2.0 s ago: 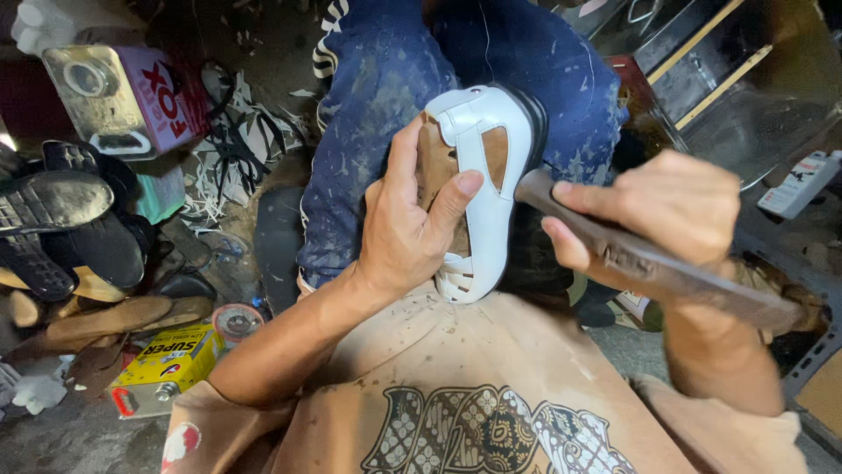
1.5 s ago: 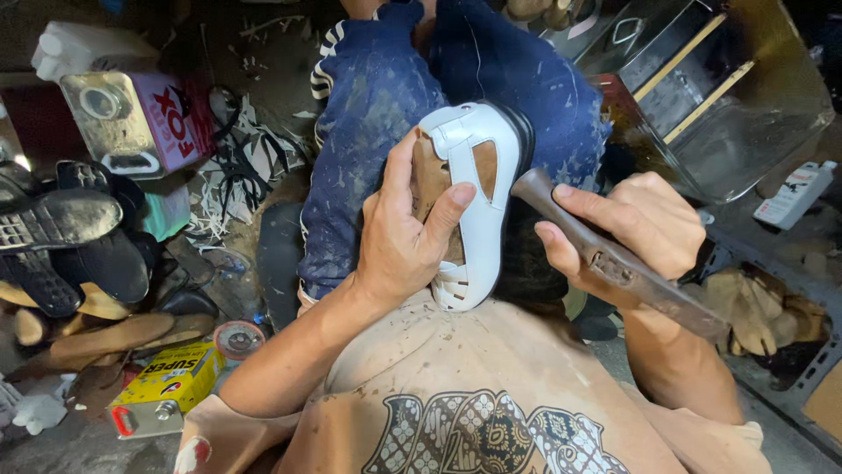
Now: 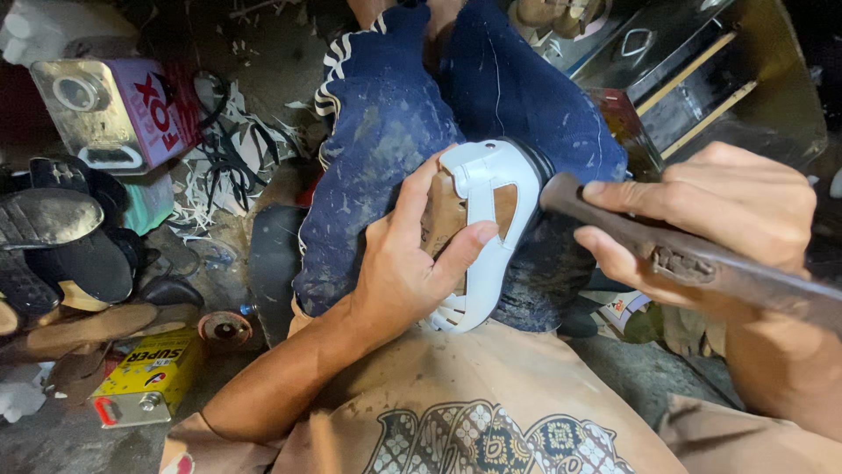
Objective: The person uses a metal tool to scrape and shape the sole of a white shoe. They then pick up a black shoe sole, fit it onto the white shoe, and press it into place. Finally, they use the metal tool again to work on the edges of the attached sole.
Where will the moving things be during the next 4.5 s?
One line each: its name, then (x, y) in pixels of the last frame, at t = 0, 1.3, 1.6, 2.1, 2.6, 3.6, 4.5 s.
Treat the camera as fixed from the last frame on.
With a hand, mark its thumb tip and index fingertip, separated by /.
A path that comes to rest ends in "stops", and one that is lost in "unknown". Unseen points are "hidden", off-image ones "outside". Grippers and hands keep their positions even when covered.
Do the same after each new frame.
white shoe on wooden last: (483, 226) (491, 211) (496, 214) (486, 239) (576, 252) (552, 258) (519, 252)
metal cobbler's hammer with wooden handle: (684, 259) (729, 209) (720, 203) (688, 175) (760, 357) (736, 387) (731, 316)
left hand: (485, 237)/(445, 159) (494, 241)/(464, 158) (496, 244)/(465, 162) (489, 255)/(458, 171) (565, 249)/(544, 215) (544, 283)/(539, 246) (516, 298)/(522, 255)
right hand: (581, 232)/(591, 199) (615, 212)/(626, 163) (606, 221)/(602, 185) (585, 216)/(577, 185) (668, 306)/(692, 267) (614, 340)/(628, 301) (603, 314)/(616, 285)

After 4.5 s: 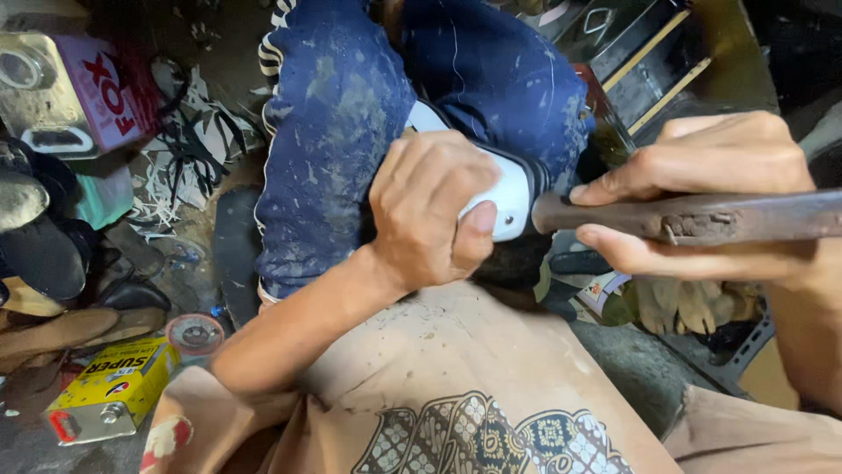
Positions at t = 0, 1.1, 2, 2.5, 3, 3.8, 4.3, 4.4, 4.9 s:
white shoe on wooden last: (487, 174) (432, 111) (446, 116) (446, 117) (448, 115) (447, 128) (444, 128) (441, 128) (471, 137)
metal cobbler's hammer with wooden handle: (697, 220) (581, 278) (595, 312) (587, 313) (610, 316) (632, 286) (628, 269) (623, 260) (645, 296)
left hand: (485, 215)/(491, 185) (421, 112)/(401, 118) (444, 142)/(438, 119) (440, 154)/(419, 123) (448, 139)/(419, 121) (439, 159)/(419, 142) (439, 157)/(402, 129) (435, 160)/(406, 123) (473, 172)/(419, 83)
right hand: (574, 239)/(586, 208) (524, 239)/(547, 219) (546, 268)/(561, 250) (537, 275)/(557, 255) (556, 260)/(568, 240) (555, 257)/(567, 231) (549, 244)/(558, 223) (543, 237)/(551, 220) (558, 275)/(571, 250)

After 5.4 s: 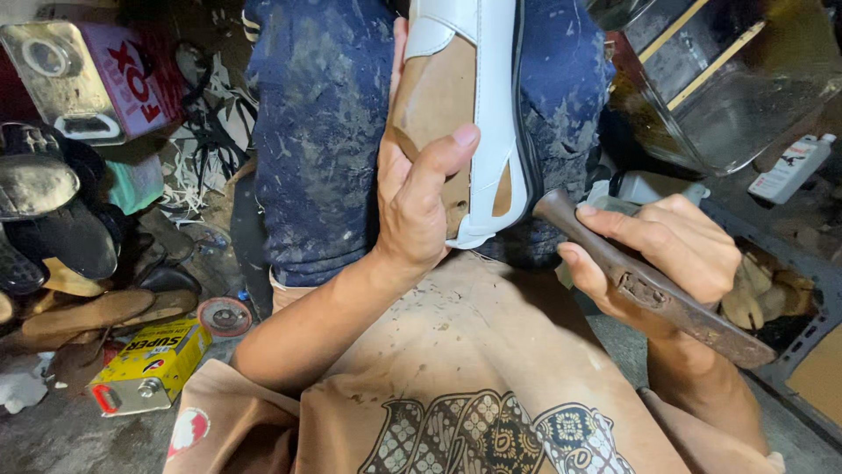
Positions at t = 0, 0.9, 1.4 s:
metal cobbler's hammer with wooden handle: (645, 286) (629, 226) (649, 254)
right hand: (564, 250)/(590, 224) (543, 210)/(550, 189) (562, 229)/(576, 197)

